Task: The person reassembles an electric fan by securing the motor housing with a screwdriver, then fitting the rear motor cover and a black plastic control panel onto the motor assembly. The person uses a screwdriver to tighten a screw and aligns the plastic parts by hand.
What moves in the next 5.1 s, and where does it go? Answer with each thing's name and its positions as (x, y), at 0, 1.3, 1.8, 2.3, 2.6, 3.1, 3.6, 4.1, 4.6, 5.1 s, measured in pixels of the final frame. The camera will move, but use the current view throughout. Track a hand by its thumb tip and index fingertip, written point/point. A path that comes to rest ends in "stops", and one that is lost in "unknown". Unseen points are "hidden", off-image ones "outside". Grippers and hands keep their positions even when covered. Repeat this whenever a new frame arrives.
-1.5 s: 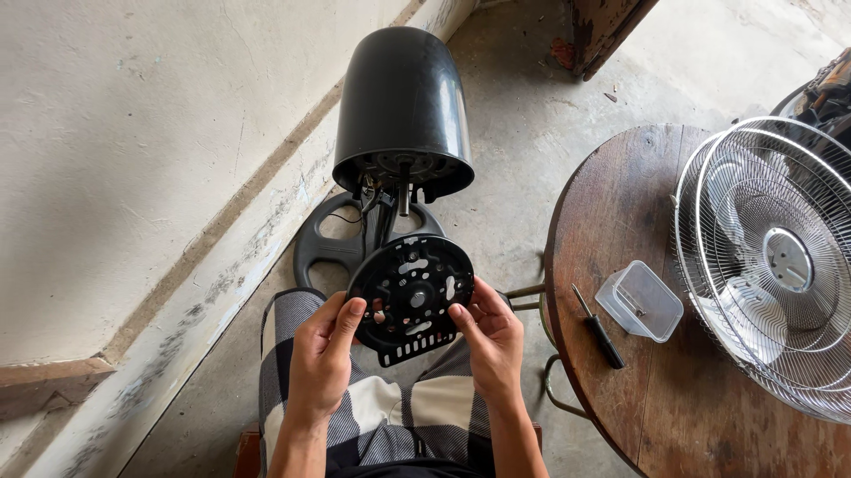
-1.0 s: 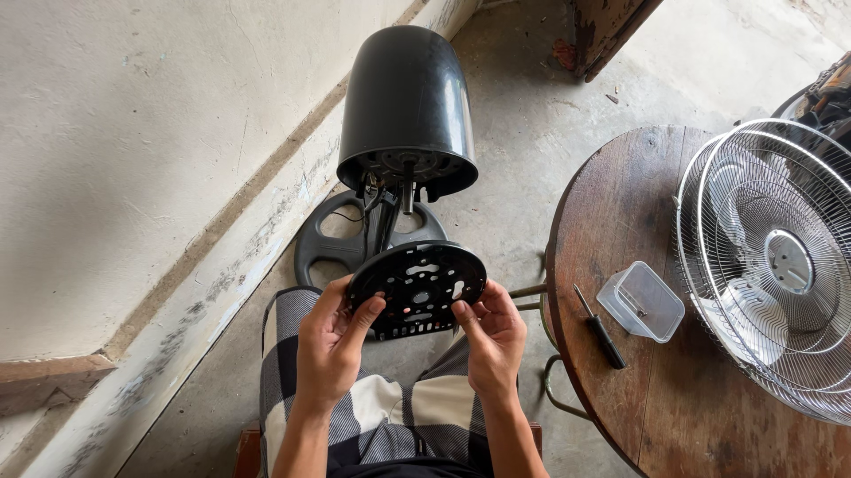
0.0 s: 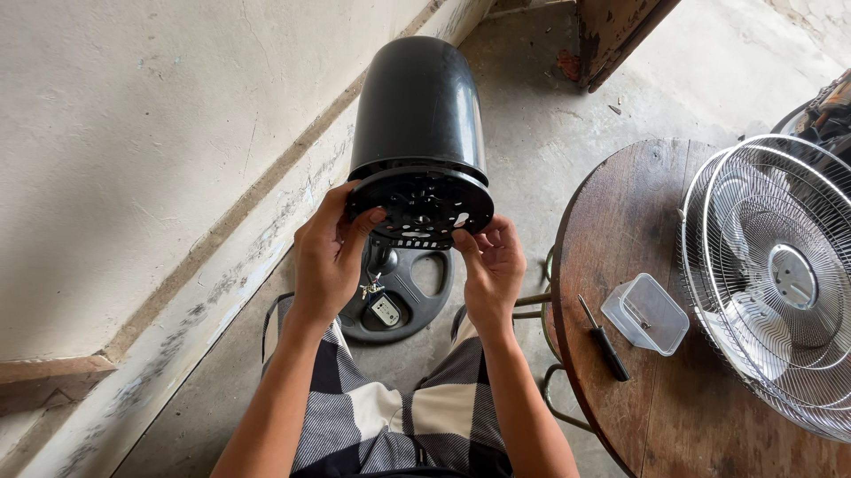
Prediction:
round black perforated motor cover plate: (420, 206) (419, 197) (428, 192) (431, 184) (431, 183) (429, 183) (426, 182) (422, 183) (419, 177) (414, 162)
black fan motor housing: (419, 104) (419, 104) (427, 100) (425, 97) (426, 96) (425, 97) (422, 95) (420, 97) (421, 95) (416, 84)
left hand: (380, 213)/(375, 186) (383, 204)/(352, 165) (419, 193)/(432, 147) (421, 180)/(427, 141) (416, 177)/(428, 141) (423, 174)/(431, 146) (418, 173)/(424, 146) (415, 176)/(418, 134) (415, 190)/(402, 118) (409, 170)/(398, 101)
right hand: (457, 233)/(468, 221) (457, 210)/(486, 191) (458, 205)/(490, 184) (469, 182)/(477, 155) (467, 180)/(476, 155) (471, 177)/(478, 153) (466, 175)/(475, 148) (450, 200)/(485, 134) (449, 198)/(483, 132) (441, 195)/(478, 127)

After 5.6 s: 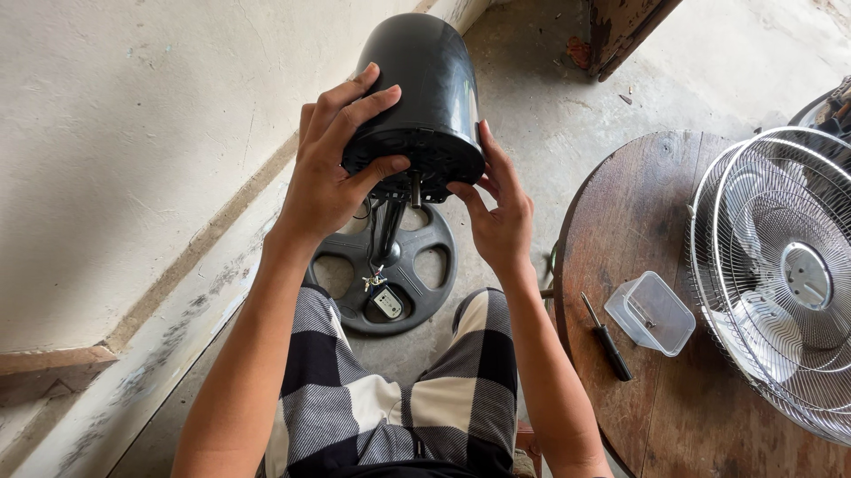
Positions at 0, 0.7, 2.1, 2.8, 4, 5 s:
left hand: (412, 170)/(399, 98) (370, 184)/(366, 181) (378, 175)/(346, 106) (405, 143)/(399, 84) (393, 152)/(363, 73) (334, 155)/(378, 186)
right hand: (449, 187)/(484, 127) (449, 185)/(489, 128) (452, 183)/(494, 128) (467, 158)/(489, 111) (454, 177)/(489, 114) (452, 185)/(493, 133)

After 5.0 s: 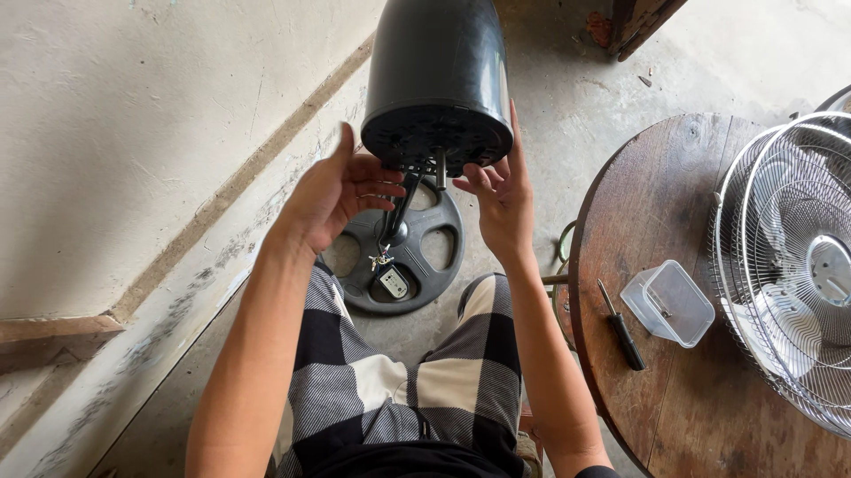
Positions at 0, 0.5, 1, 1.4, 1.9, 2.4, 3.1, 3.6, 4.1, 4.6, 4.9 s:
round black perforated motor cover plate: (437, 137) (443, 136) (434, 142) (438, 141) (452, 136) (451, 123) (455, 126) (445, 131) (443, 139) (436, 142) (436, 140)
black fan motor housing: (437, 50) (439, 53) (438, 54) (440, 50) (458, 43) (456, 34) (455, 35) (452, 41) (450, 48) stops
left hand: (346, 133)/(390, 167) (380, 160)/(386, 172) (372, 156)/(383, 165) (364, 107)/(366, 99) (443, 78)/(452, 20) (436, 24)/(440, 13) (447, 132)/(430, 16) (436, 158)/(417, 34) (435, 168)/(403, 40) (389, 179)/(352, 118) (413, 226)/(378, 168)
right hand: (469, 168)/(514, 114) (473, 166)/(501, 121) (458, 184)/(456, 162) (462, 177)/(454, 167) (533, 136)/(522, 67) (535, 61)/(498, 24) (520, 103)/(499, 33) (457, 157)/(503, 41) (453, 162)/(509, 58) (490, 173)/(515, 122) (488, 208)/(514, 154)

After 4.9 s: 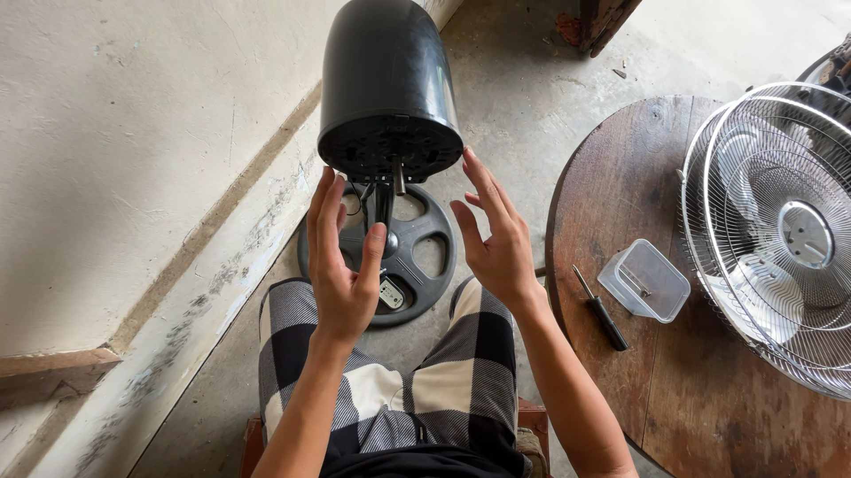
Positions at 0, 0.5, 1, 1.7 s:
left hand: (379, 229)/(340, 178) (424, 180)/(326, 106) (409, 180)/(320, 107) (351, 150)/(333, 98)
right hand: (452, 205)/(468, 152) (416, 167)/(467, 83) (417, 164)/(460, 79) (428, 155)/(462, 77)

